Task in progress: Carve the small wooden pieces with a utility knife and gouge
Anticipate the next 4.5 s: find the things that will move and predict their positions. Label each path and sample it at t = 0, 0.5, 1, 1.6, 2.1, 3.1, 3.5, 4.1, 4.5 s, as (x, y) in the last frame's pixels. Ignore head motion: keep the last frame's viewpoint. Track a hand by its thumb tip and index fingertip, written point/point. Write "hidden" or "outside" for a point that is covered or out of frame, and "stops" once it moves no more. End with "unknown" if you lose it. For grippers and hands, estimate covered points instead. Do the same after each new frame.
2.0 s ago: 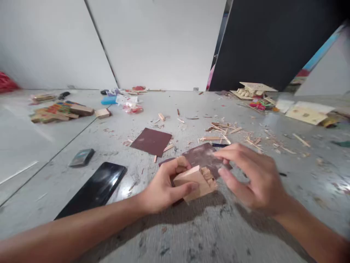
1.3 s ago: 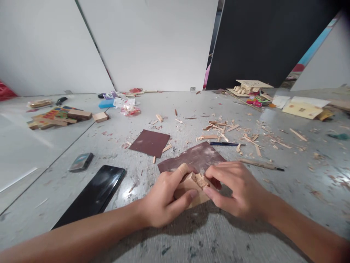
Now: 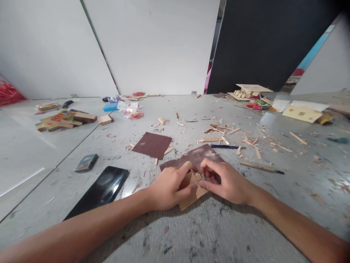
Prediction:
carved wooden block: (192, 190) (193, 192) (197, 182) (194, 175) (188, 166) (192, 167) (192, 168) (194, 172) (192, 172)
blue utility knife: (225, 147) (225, 147) (225, 152) (222, 151) (223, 143) (217, 143) (218, 143) (217, 145) (214, 150)
large dusty brown sandpaper sheet: (196, 161) (194, 164) (195, 168) (195, 182) stops
left hand: (194, 185)/(195, 176) (198, 189)/(196, 179) (196, 188)/(194, 180) (198, 180)/(193, 177) (188, 162)/(187, 174) (190, 166)/(189, 165) (190, 170)/(190, 162) (192, 176)/(193, 162) (187, 175)/(191, 162)
right hand: (200, 182)/(204, 178) (206, 176)/(213, 177) (221, 153)/(221, 156) (231, 155)/(231, 156) (230, 148)/(229, 148) (219, 149)/(221, 152) (220, 148)/(222, 152) (219, 148)/(222, 154) (216, 152)/(218, 158)

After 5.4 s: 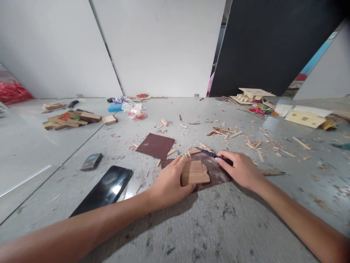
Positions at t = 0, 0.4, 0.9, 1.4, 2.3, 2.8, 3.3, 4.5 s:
carved wooden block: (195, 173) (196, 174) (197, 175) (195, 174) (195, 174) (195, 174) (196, 175) (186, 165)
left hand: (193, 184)/(193, 164) (195, 184)/(193, 165) (196, 187)/(194, 166) (196, 186)/(192, 164) (196, 185)/(193, 165) (196, 187)/(192, 167) (197, 188)/(193, 167) (190, 174)/(184, 157)
right hand: (217, 158)/(216, 161) (216, 160)/(215, 164) (217, 159)/(217, 162) (216, 159)/(217, 160) (216, 160)/(216, 161) (216, 161)/(215, 162) (214, 162)/(215, 164) (216, 164)/(217, 172)

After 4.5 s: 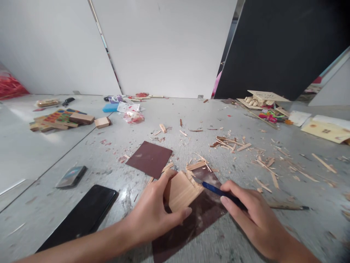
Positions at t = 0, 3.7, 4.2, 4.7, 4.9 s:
carved wooden block: (182, 192) (195, 205) (194, 208) (196, 220) (192, 216)
blue utility knife: (220, 192) (217, 204) (217, 204) (217, 204) (213, 193)
left hand: (186, 208)/(181, 180) (196, 222)/(192, 190) (197, 227)/(190, 192) (194, 245)/(193, 197) (196, 244)/(191, 196)

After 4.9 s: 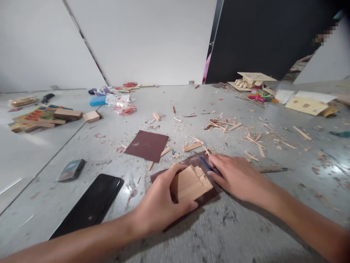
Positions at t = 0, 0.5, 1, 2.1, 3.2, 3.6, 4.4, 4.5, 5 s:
carved wooden block: (191, 186) (181, 176) (183, 179) (180, 182) (176, 181) (178, 181) (180, 185) (179, 185) (177, 179)
blue utility knife: (208, 167) (225, 159) (210, 171) (202, 176) (215, 158) (202, 172) (212, 148) (221, 141) (199, 172)
left hand: (196, 205)/(189, 171) (195, 186)/(188, 184) (197, 189)/(202, 186) (196, 185)/(197, 198) (188, 188)/(198, 187) (191, 182)/(197, 193) (192, 193)/(199, 192) (191, 193)/(198, 191) (191, 179)/(196, 184)
right hand: (213, 169)/(213, 168) (225, 163)/(217, 162) (214, 171)/(203, 173) (211, 177)/(197, 172) (221, 159)/(211, 148) (213, 173)/(198, 166) (220, 155)/(210, 146) (222, 150)/(214, 142) (208, 174)/(195, 165)

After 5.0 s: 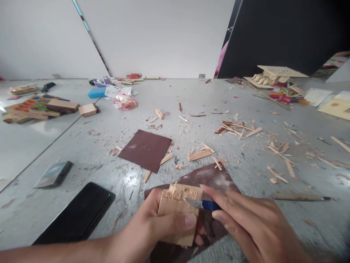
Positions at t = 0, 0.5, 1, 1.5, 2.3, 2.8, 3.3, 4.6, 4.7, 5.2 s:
carved wooden block: (179, 213) (179, 215) (183, 231) (174, 211) (177, 225) (173, 235) (154, 247) (167, 239) (168, 240) (165, 254)
blue utility knife: (212, 206) (213, 207) (244, 157) (223, 211) (208, 222) (207, 226) (226, 177) (202, 231) (201, 222) (234, 163)
left hand: (200, 221)/(206, 222) (200, 225)/(203, 230) (200, 261)/(208, 247) (182, 241)/(193, 222) (198, 252)/(205, 206) outside/(206, 241) outside/(185, 255) outside outside outside
right hand: (225, 211)/(204, 190) (225, 208)/(204, 188) (243, 167)/(232, 153) (236, 213)/(213, 185) (221, 225)/(193, 208) (223, 231)/(194, 209) (231, 186)/(215, 171) (222, 238)/(195, 206) (220, 233)/(196, 203) (242, 175)/(227, 158)

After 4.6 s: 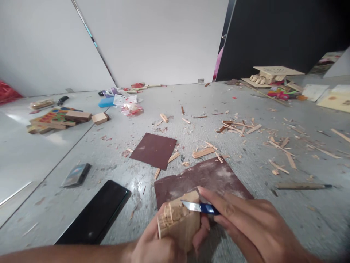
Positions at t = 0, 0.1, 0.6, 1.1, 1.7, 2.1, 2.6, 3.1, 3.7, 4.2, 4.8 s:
carved wooden block: (180, 221) (181, 221) (180, 227) (187, 222) (188, 223) (186, 225) (185, 221) (186, 219) (186, 220) (186, 219) (186, 226)
blue utility knife: (209, 209) (208, 204) (234, 155) (222, 212) (218, 221) (223, 201) (222, 210) (217, 212) (234, 183) (216, 212) (245, 152)
left hand: outside/(195, 246) (184, 262)/(199, 241) outside/(217, 259) (209, 244)/(228, 237) (208, 250)/(216, 248) outside (204, 234)/(214, 234) (209, 229)/(211, 234) (206, 244)/(215, 242) (209, 223)/(214, 236) outside/(214, 258)
right hand: (227, 215)/(202, 190) (226, 213)/(203, 188) (242, 165)/(228, 151) (237, 209)/(211, 197) (238, 227)/(211, 206) (241, 188)/(221, 172) (239, 214)/(215, 196) (233, 217)/(211, 203) (246, 182)/(227, 167) (231, 209)/(211, 201) (251, 162)/(237, 149)

